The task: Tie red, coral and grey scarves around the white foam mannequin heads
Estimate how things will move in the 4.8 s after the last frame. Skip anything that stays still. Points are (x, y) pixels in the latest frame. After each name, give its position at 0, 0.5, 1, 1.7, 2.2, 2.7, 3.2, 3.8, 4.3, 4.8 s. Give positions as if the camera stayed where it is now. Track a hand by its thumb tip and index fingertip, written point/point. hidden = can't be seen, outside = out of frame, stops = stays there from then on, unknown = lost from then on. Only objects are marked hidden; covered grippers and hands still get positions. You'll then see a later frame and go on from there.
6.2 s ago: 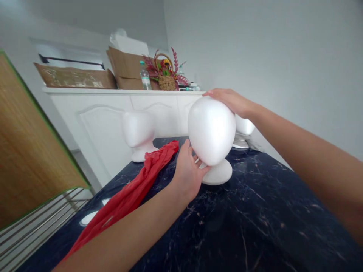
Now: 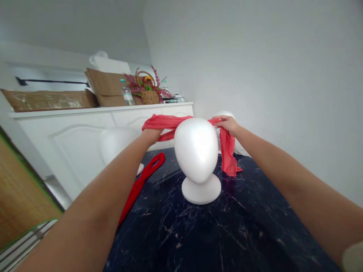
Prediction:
white foam mannequin head: (197, 157) (197, 157) (197, 157) (197, 157) (197, 157) (197, 157) (197, 157) (177, 161) (171, 159) (168, 160)
coral scarf: (176, 122) (172, 163) (175, 179) (175, 196) (185, 202) (184, 199) (186, 194) (185, 191) (184, 190) (182, 192)
left hand: (168, 135)/(170, 132) (179, 165)/(179, 163) (186, 181)/(190, 186) (188, 205)/(192, 200) unknown
right hand: (213, 126)/(212, 120) (230, 162)/(229, 160) (215, 177)/(213, 176) (202, 185)/(197, 185) (195, 200)/(193, 203) (188, 204)/(186, 205) (205, 196)/(205, 194) (201, 193)/(208, 193) (208, 183)/(205, 166) (202, 180)/(195, 167)

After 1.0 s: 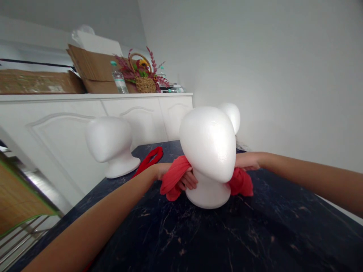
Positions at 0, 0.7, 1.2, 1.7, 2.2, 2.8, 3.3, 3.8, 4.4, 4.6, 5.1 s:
white foam mannequin head: (208, 153) (208, 153) (208, 153) (208, 153) (208, 153) (184, 159) (175, 155) (172, 156) (170, 157) (177, 157) (177, 157)
coral scarf: (177, 177) (179, 194) (191, 199) (189, 195) (190, 190) (190, 189) (187, 187) (185, 188) (174, 193) stops
left hand: (189, 180)/(194, 186) (194, 208)/(197, 201) unknown
right hand: (222, 176)/(219, 174) (208, 184)/(202, 184) (202, 202)/(199, 205) (193, 206)/(191, 207) (212, 196)/(211, 194) (207, 194)/(215, 194) (213, 181)/(209, 163) (205, 178)/(197, 163) (199, 195)/(192, 173) (197, 191)/(197, 169) (196, 190)/(196, 166)

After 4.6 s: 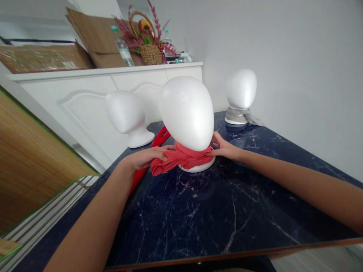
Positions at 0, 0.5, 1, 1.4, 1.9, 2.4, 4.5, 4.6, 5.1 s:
white foam mannequin head: (188, 122) (188, 122) (236, 78) (260, 97) (261, 100) (258, 103) stops
coral scarf: (186, 158) (185, 159) (222, 128) (252, 127) (250, 127) (249, 129) (245, 128) stops
white foam mannequin head: (128, 117) (128, 117) (128, 117) (128, 117) (128, 117) (128, 117) (125, 118) (125, 119) (82, 80)
left hand: (168, 162)/(179, 158) (168, 164)/(176, 162) (212, 120)/(213, 128) (255, 126)/(246, 126) (245, 146)/(244, 139) (243, 145)/(234, 148) (144, 133)/(130, 134) (143, 134)/(129, 135) (130, 107)/(116, 106)
right hand: (206, 156)/(205, 138) (205, 155)/(205, 135) (245, 129)/(247, 104) (265, 126)/(267, 111) (260, 131)/(266, 115) (258, 130)/(266, 113) (279, 136)/(272, 132) (279, 135)/(272, 132) (297, 119)/(294, 118)

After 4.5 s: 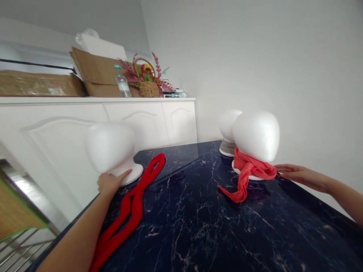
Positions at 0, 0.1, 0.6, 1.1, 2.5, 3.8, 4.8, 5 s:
white foam mannequin head: (112, 153) (112, 153) (70, 117) (202, 130) (207, 183) stops
red scarf: (133, 204) (133, 204) (133, 204) (133, 204) (123, 209) (28, 184) (162, 140) (166, 26)
left hand: (134, 170)/(114, 171) (132, 171)/(112, 172) (123, 144)/(104, 142) (208, 179)/(199, 157) (161, 160)/(158, 158) unknown
right hand: (281, 174)/(272, 169) (281, 174)/(272, 169) (294, 158)/(291, 157) (209, 203)/(216, 162) (219, 234)/(202, 202) unknown

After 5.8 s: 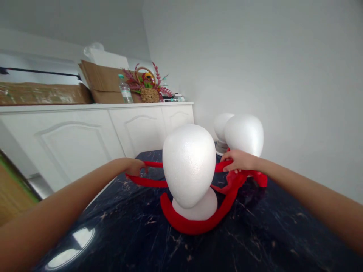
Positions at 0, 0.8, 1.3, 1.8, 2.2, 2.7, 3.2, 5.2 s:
red scarf: (218, 215) (195, 227) (195, 214) (202, 222) (193, 220) (166, 234) (179, 241) (201, 236)
right hand: (225, 171)/(225, 168) (200, 220)/(198, 220) (194, 236)/(179, 229) (221, 213)/(218, 215) (217, 204)/(224, 209) (190, 238)/(175, 230) (200, 236)/(205, 235) (217, 233)/(213, 228)

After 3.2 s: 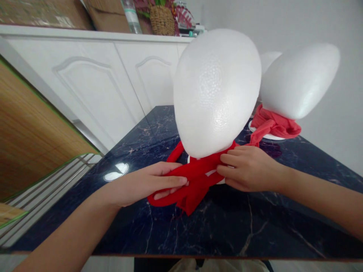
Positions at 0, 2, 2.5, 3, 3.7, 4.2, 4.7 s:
white foam mannequin head: (216, 104) (216, 104) (222, 112) outside outside (348, 127) (345, 133)
red scarf: (197, 176) (217, 176) (219, 176) (361, 168) outside (338, 171) (312, 161)
right hand: (220, 175)/(223, 176) (236, 176)/(232, 172) (227, 172)/(227, 137) outside outside (351, 168)/(346, 135) (289, 182)/(293, 143)

